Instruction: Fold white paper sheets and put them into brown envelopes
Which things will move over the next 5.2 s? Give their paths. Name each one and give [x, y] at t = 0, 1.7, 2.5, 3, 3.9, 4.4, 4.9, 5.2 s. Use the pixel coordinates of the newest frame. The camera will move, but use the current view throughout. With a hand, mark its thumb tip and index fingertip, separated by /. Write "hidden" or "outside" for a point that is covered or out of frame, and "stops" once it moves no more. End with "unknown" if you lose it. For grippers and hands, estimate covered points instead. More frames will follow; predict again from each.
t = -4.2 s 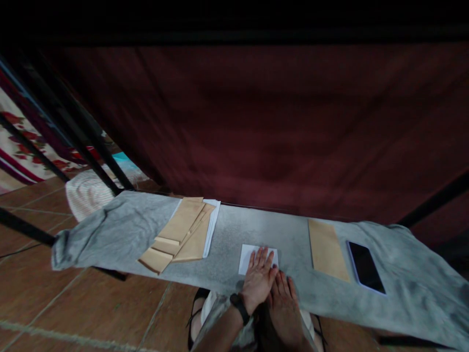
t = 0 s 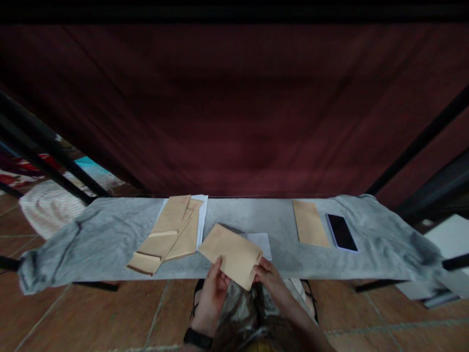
brown envelope: [232, 254] [236, 252] [254, 286] [258, 300] [215, 272] [215, 272] stops
left hand: [226, 262]/[225, 257] [229, 262]/[232, 262] [254, 318]/[256, 265] [252, 314]/[267, 284] [213, 288]/[211, 255] [212, 290]/[211, 255] [213, 290]/[213, 255] [213, 290]/[215, 255]
right hand: [251, 267]/[246, 261] [259, 261]/[257, 260] unknown

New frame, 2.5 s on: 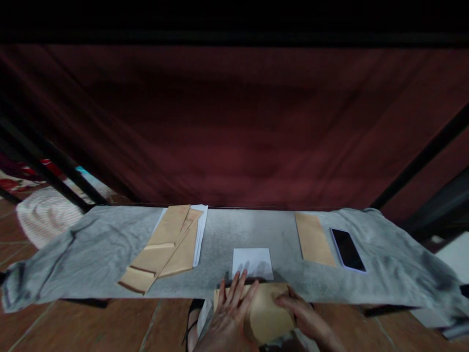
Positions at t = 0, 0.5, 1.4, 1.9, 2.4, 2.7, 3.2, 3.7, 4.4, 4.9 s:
folded white paper sheet: [252, 264] [252, 264] [253, 262] [255, 260] [262, 264] [264, 270] [261, 275] hidden hidden hidden
brown envelope: [255, 310] [260, 326] [213, 291] [213, 291] [216, 290] [217, 292] [227, 289] [232, 287] [234, 286] [235, 284]
left hand: [255, 349]/[258, 285] [253, 344]/[269, 308] [210, 311]/[209, 272] [209, 312]/[209, 272] [210, 312]/[211, 272] [210, 313]/[214, 272] [221, 312]/[227, 270] [226, 311]/[231, 269] [227, 309]/[233, 269] [227, 307]/[233, 268]

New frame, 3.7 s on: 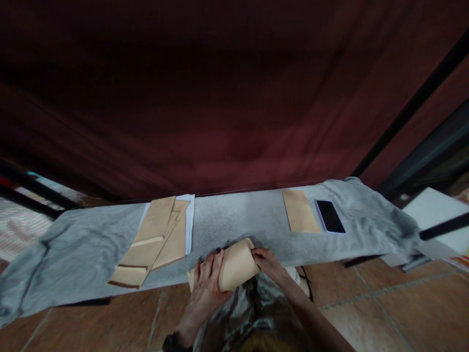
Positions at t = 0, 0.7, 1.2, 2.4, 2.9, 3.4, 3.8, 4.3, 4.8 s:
brown envelope: [225, 268] [227, 266] [227, 265] [227, 250] [227, 248] [220, 238] [237, 235] [240, 237] [240, 241]
left hand: [222, 288]/[222, 252] [222, 287]/[224, 252] [222, 285]/[224, 251] [235, 264]/[231, 256] [237, 260]/[232, 256] [231, 252]/[229, 254] [236, 247]/[233, 248] [238, 240]/[233, 228] [247, 220]/[243, 210]
right hand: [252, 257]/[248, 262] [254, 255]/[251, 249] unknown

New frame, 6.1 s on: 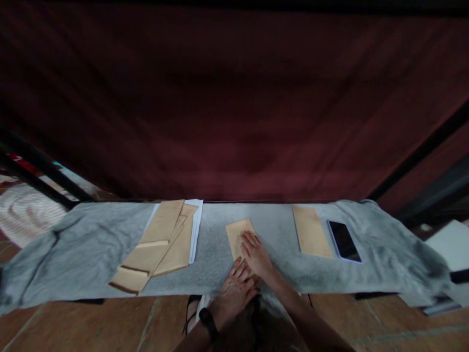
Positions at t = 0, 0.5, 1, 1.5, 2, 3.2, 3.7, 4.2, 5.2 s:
brown envelope: [244, 250] [244, 249] [245, 248] [245, 250] [245, 251] [246, 249] [256, 239] [251, 245] [247, 245]
left hand: [257, 293]/[261, 277] [252, 286]/[264, 273] [249, 280]/[260, 273] [254, 249]/[255, 235] [255, 243]/[255, 230] unknown
right hand: [245, 248]/[241, 237] [246, 240]/[244, 229] [261, 276]/[255, 261] [262, 270]/[255, 258] [261, 270]/[254, 261] [250, 286]/[250, 267] [265, 265]/[259, 259] [262, 268]/[257, 273] [258, 282]/[251, 264]

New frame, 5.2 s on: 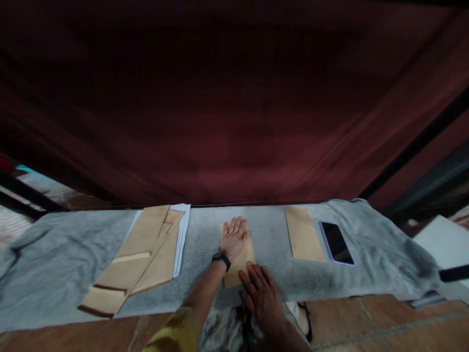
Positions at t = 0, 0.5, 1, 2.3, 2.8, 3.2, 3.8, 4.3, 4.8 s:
left hand: [247, 234]/[246, 222] [248, 251]/[251, 237] [247, 291]/[254, 269] [245, 309]/[252, 286] [246, 310]/[251, 286] [242, 305]/[250, 285] [255, 247]/[250, 232] [252, 244]/[249, 228] [248, 290]/[252, 269]
right hand: [249, 294]/[241, 275] [252, 291]/[245, 274] [254, 285]/[249, 267] [237, 242]/[237, 231] [238, 255]/[235, 243] [255, 301]/[247, 280] [255, 299]/[247, 279] stops

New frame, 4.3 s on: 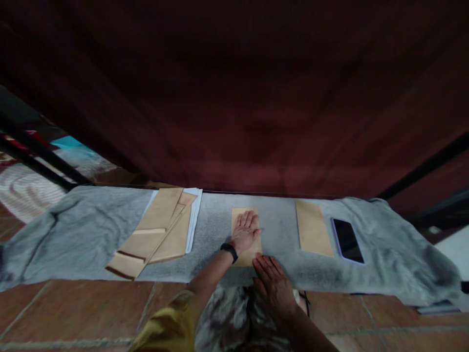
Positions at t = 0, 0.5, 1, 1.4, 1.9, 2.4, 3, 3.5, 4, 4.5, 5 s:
left hand: [260, 231]/[258, 217] [253, 273]/[259, 254] [247, 295]/[255, 268] [243, 295]/[251, 268] [241, 289]/[252, 267] [241, 288]/[251, 267] [247, 270]/[253, 254] [254, 227]/[256, 215] [249, 228]/[248, 215] [239, 265]/[237, 247] [236, 255]/[235, 243]
right hand: [259, 279]/[253, 263] [261, 279]/[254, 263] [261, 281]/[255, 263] [262, 275]/[257, 260] [250, 239]/[250, 226] [249, 241]/[250, 228] [253, 285]/[252, 264] [252, 286]/[251, 263] [256, 285]/[252, 263] [254, 285]/[251, 264] [253, 272]/[250, 256]

